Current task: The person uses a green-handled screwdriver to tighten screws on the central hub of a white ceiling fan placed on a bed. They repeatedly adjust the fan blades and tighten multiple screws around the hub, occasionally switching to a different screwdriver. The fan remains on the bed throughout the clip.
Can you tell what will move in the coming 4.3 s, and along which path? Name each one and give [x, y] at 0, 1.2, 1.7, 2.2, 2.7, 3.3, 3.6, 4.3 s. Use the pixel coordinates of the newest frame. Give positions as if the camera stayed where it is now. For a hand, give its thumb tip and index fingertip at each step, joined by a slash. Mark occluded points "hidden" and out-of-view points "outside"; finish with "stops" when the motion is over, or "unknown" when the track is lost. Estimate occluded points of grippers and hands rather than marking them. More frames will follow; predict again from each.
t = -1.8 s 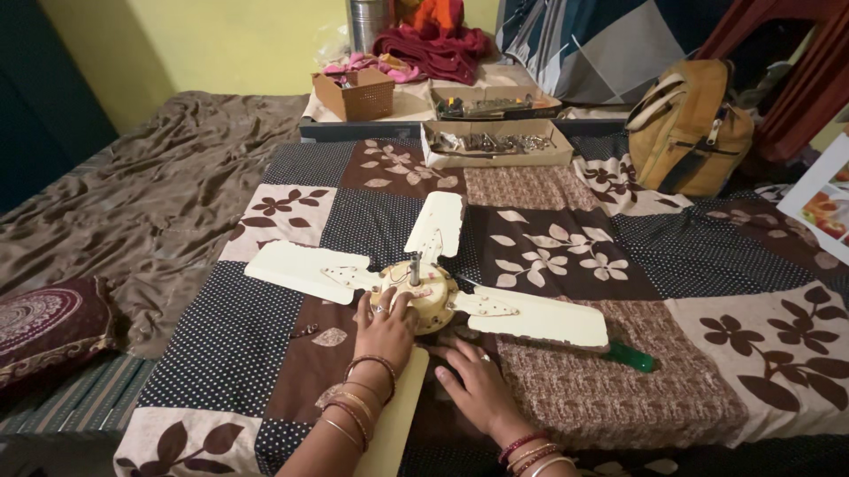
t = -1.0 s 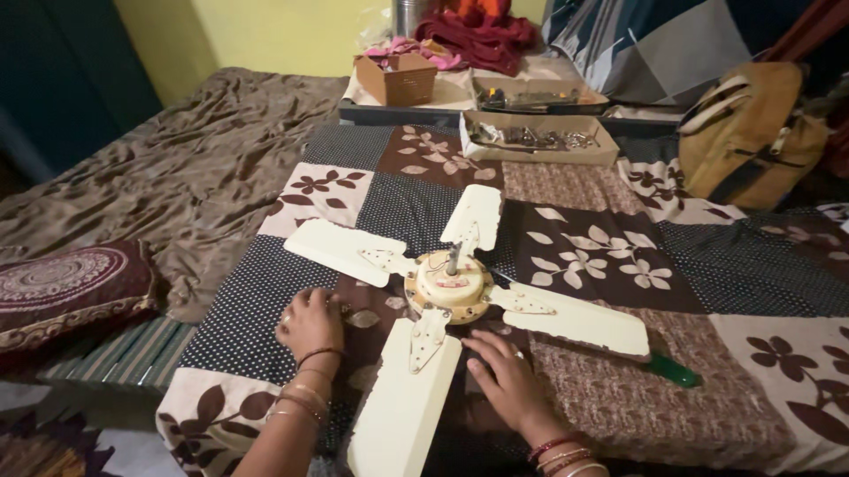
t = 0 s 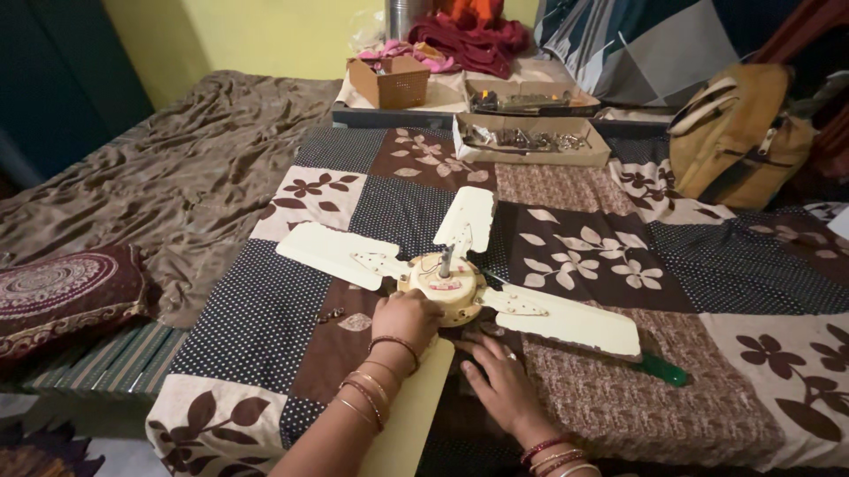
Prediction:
dark-handled screwdriver: hidden hidden hidden [510, 385] [538, 323] [517, 311] [509, 297] [497, 293]
left hand: [439, 316]/[435, 316] [312, 316]/[311, 318] [450, 333]/[421, 300] [426, 360]/[413, 306] [439, 333]/[437, 317] [466, 367]/[427, 320] [445, 365]/[422, 329] [455, 356]/[441, 308]
right hand: [466, 363]/[464, 344] [464, 364]/[460, 344] [453, 398]/[467, 341] [527, 416]/[503, 381] [536, 353]/[533, 304] [528, 336]/[517, 309] [530, 305]/[508, 291] [527, 294]/[498, 286]

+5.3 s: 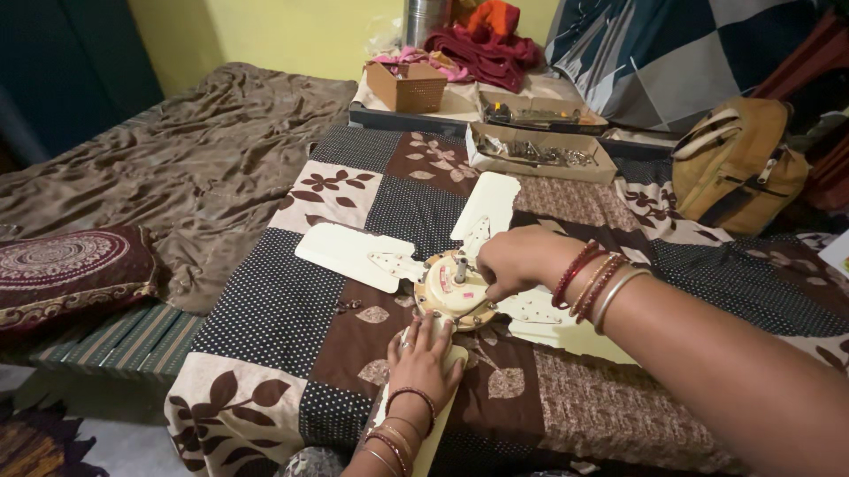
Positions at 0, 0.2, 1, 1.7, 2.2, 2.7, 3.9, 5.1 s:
dark-handled screwdriver: [488, 294] [478, 296] [477, 299] [486, 281] [483, 283] [479, 281] hidden [496, 340]
left hand: [459, 362]/[448, 320] [458, 364]/[450, 321] [456, 358]/[428, 320] [449, 355]/[425, 317] [448, 353]/[426, 323] [448, 354]/[429, 324] [447, 354]/[436, 330] [453, 332]/[450, 316]
right hand: [494, 303]/[499, 283] [490, 301]/[492, 284] [500, 285]/[489, 279] [509, 280]/[506, 264] [508, 282]/[501, 268] [504, 276]/[497, 266] [462, 299]/[460, 296] [490, 346]/[501, 330]

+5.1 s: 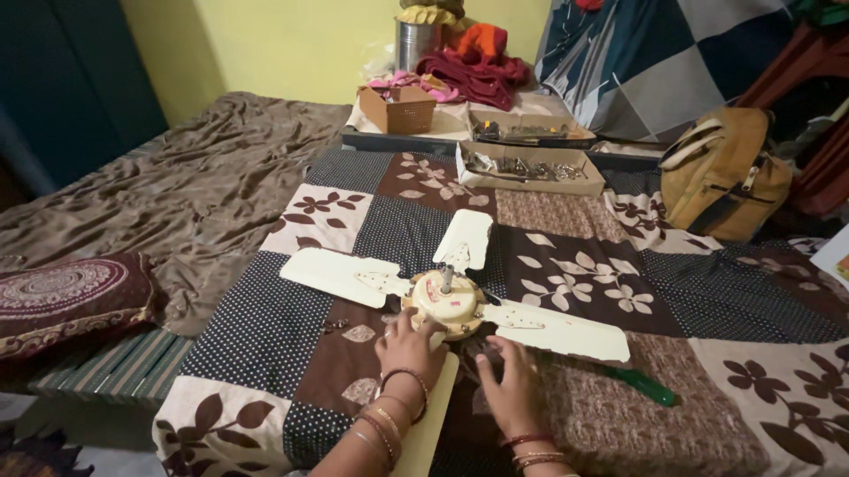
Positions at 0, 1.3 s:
left hand: [443, 348]/[441, 332] [455, 331]/[442, 328]

